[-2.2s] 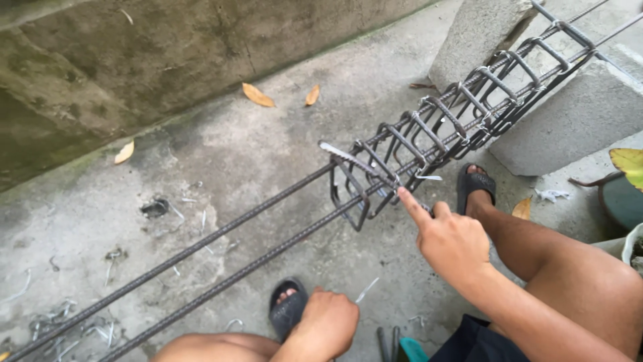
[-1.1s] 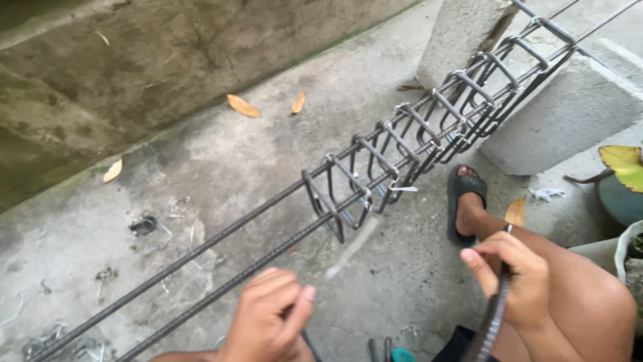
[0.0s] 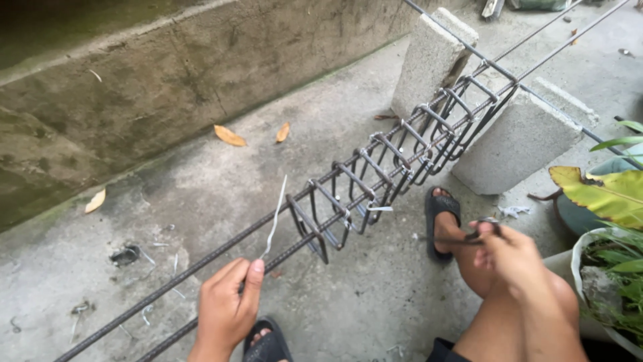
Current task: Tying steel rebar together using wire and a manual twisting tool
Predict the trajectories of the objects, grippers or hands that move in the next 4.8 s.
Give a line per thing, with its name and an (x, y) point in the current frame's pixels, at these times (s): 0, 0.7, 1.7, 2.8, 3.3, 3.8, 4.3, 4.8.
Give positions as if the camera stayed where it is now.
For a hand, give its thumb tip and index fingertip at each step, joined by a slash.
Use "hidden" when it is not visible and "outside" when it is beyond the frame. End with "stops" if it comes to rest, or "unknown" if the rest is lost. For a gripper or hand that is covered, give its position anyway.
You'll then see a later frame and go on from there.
hooked rebar twisting tool: (472, 238) (615, 151) (499, 157) (469, 169) (452, 185) (437, 196) (416, 215) (431, 186)
folded silver tie wire: (274, 223) (280, 227) (290, 231) (296, 233) (299, 232) (299, 232) (250, 215) (271, 220)
left hand: (258, 265)/(253, 283) (263, 270)/(254, 288) (272, 275)/(261, 291) (282, 270)/(268, 286) (286, 268)/(271, 284) (286, 266)/(274, 281) (243, 253)/(234, 274) (259, 263)/(247, 281)
right hand: (486, 231)/(476, 229) (588, 194)/(619, 180) (522, 186)/(519, 177) (501, 198)/(497, 190) (488, 207)/(482, 199) (469, 216)/(460, 203) (458, 231)/(445, 218) (461, 225)/(463, 202)

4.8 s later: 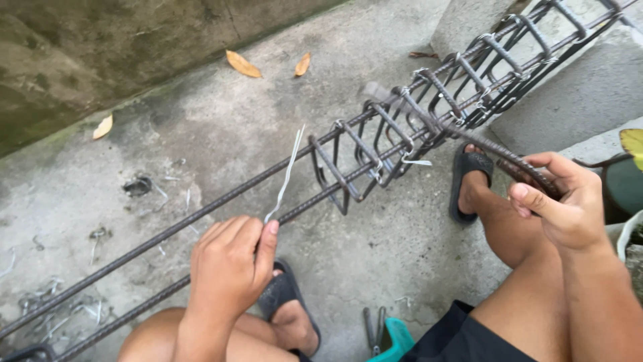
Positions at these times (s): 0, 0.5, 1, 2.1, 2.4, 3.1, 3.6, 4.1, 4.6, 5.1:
hooked rebar twisting tool: (482, 144) (378, 182) (351, 183) (559, 155) (616, 155) (562, 141) (570, 143) (578, 135) (579, 146) (522, 146)
folded silver tie wire: (287, 176) (290, 179) (291, 179) (297, 181) (292, 188) (297, 189) (297, 191) (282, 189) (295, 185) (430, 218)
left hand: (272, 224)/(258, 244) (277, 223)/(264, 238) (277, 224)/(263, 240) (281, 229)/(266, 247) (277, 234)/(260, 251) (276, 229)/(256, 248) (275, 231)/(257, 251) (250, 228)/(240, 255) (272, 239)/(274, 245) (404, 273)/(411, 283)
right hand: (514, 195)/(521, 167) (407, 214)/(428, 224) (380, 217)/(402, 216) (497, 175)/(507, 163) (582, 153)/(591, 145) (548, 154)/(534, 153) (558, 146)/(553, 139) (560, 149)/(558, 140) (556, 151)/(559, 145) (493, 185)/(506, 159)

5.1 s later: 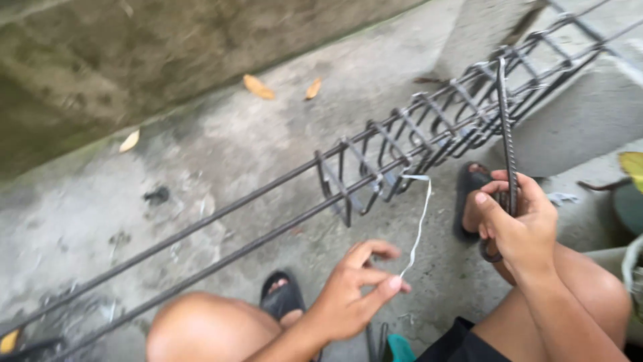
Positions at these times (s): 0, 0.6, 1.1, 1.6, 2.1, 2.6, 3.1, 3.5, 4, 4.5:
hooked rebar twisting tool: (510, 166) (407, 202) (433, 184) (445, 189) (488, 164) (462, 150) (449, 141) (487, 140) (373, 176) (324, 225)
folded silver tie wire: (420, 231) (366, 246) (384, 220) (390, 231) (420, 186) (403, 188) (405, 185) (400, 192) (370, 214) (343, 233)
left hand: (394, 283)/(402, 294) (330, 230)/(339, 273) (331, 222)/(348, 256) (340, 225)/(352, 244) (357, 250)/(358, 252) (363, 253)/(357, 227) (365, 239)/(365, 223) (324, 223)/(325, 213) (339, 225)/(358, 241) (340, 239)/(348, 237)
right hand: (483, 202)/(496, 178) (408, 248)/(408, 212) (431, 231)/(433, 198) (444, 233)/(440, 200) (466, 205)/(476, 177) (442, 189)/(452, 161) (428, 182)/(439, 157) (449, 181)/(469, 154) (374, 226)/(379, 203) (354, 269)/(347, 234)

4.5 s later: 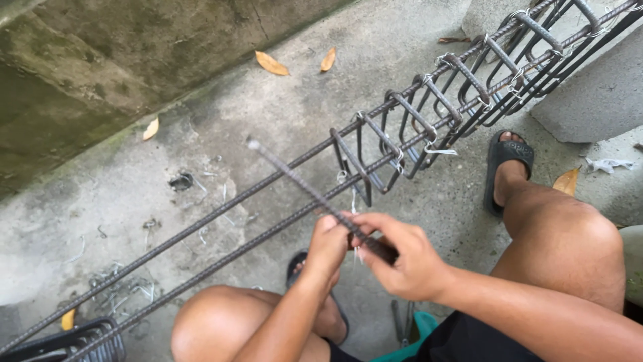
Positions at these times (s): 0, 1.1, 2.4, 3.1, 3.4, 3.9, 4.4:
hooked rebar twisting tool: (332, 209) (478, 206) (474, 201) (467, 197) (467, 198) (470, 194) (464, 200)
folded silver tie wire: (355, 216) (355, 181) (359, 169) (362, 171) (362, 172) (353, 194) (349, 205)
left hand: (353, 222)/(362, 220) (350, 197)/(355, 194) (355, 201)/(357, 208) (352, 207)/(357, 208) (355, 208)/(352, 210) (349, 206)/(355, 198) (351, 205)/(355, 200)
right hand: (363, 253)/(355, 218) (491, 219)/(470, 208) (480, 224)/(455, 203) (481, 219)/(454, 200) (482, 217)/(456, 196) (481, 217)/(458, 188) (482, 226)/(465, 198)

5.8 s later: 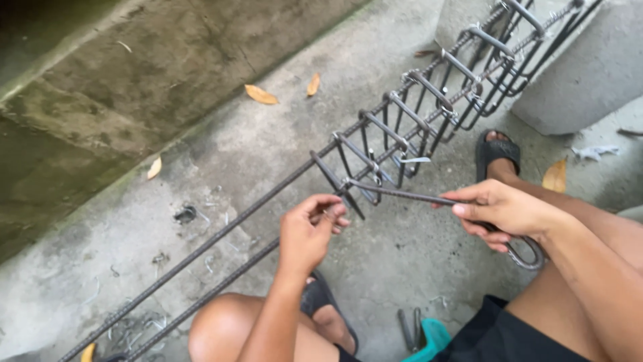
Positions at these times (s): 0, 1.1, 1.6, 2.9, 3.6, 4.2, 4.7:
hooked rebar twisting tool: (452, 203) (441, 203) (432, 233) (437, 225) (417, 227) (416, 227) (424, 230)
folded silver tie wire: (339, 194) (341, 176) (340, 176) (347, 178) (337, 174) (339, 179) hidden
left hand: (340, 211)/(340, 204) (346, 156)/(340, 157) (343, 151)/(340, 159) (336, 186)/(343, 179) (327, 165)/(333, 166) (329, 154)/(333, 153) (353, 153)/(357, 153)
right hand: (458, 212)/(434, 204) (443, 218)/(417, 208) (436, 232)/(411, 231) (444, 229)/(432, 242) (423, 257)/(424, 246) (422, 256)/(426, 244) (427, 262)/(433, 250)

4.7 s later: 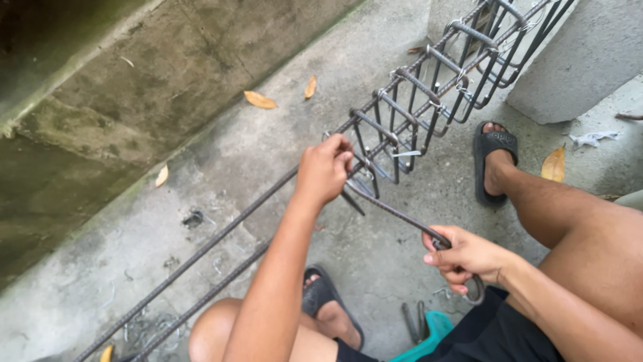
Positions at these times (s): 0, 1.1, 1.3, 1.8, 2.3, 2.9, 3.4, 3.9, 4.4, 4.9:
hooked rebar twisting tool: (424, 229) (398, 247) (402, 248) (401, 247) (394, 257) (409, 243) (409, 242) (405, 233) (421, 234) (406, 247)
left hand: (347, 156)/(350, 156) (356, 159)/(358, 161) (354, 161)/(357, 165) (354, 158)/(360, 155) (353, 154)/(358, 154) (357, 152)/(359, 153) (355, 156)/(359, 154) (356, 150)/(357, 149) (352, 162)/(357, 150) (321, 187)/(324, 177)
right hand: (428, 262)/(433, 249) (394, 278)/(403, 274) (399, 275)/(408, 273) (402, 277)/(412, 271) (412, 281)/(413, 267) (410, 256)/(416, 263) (435, 258)/(434, 249) (426, 236)/(432, 232) (429, 250)/(438, 248) (414, 268)/(419, 272)

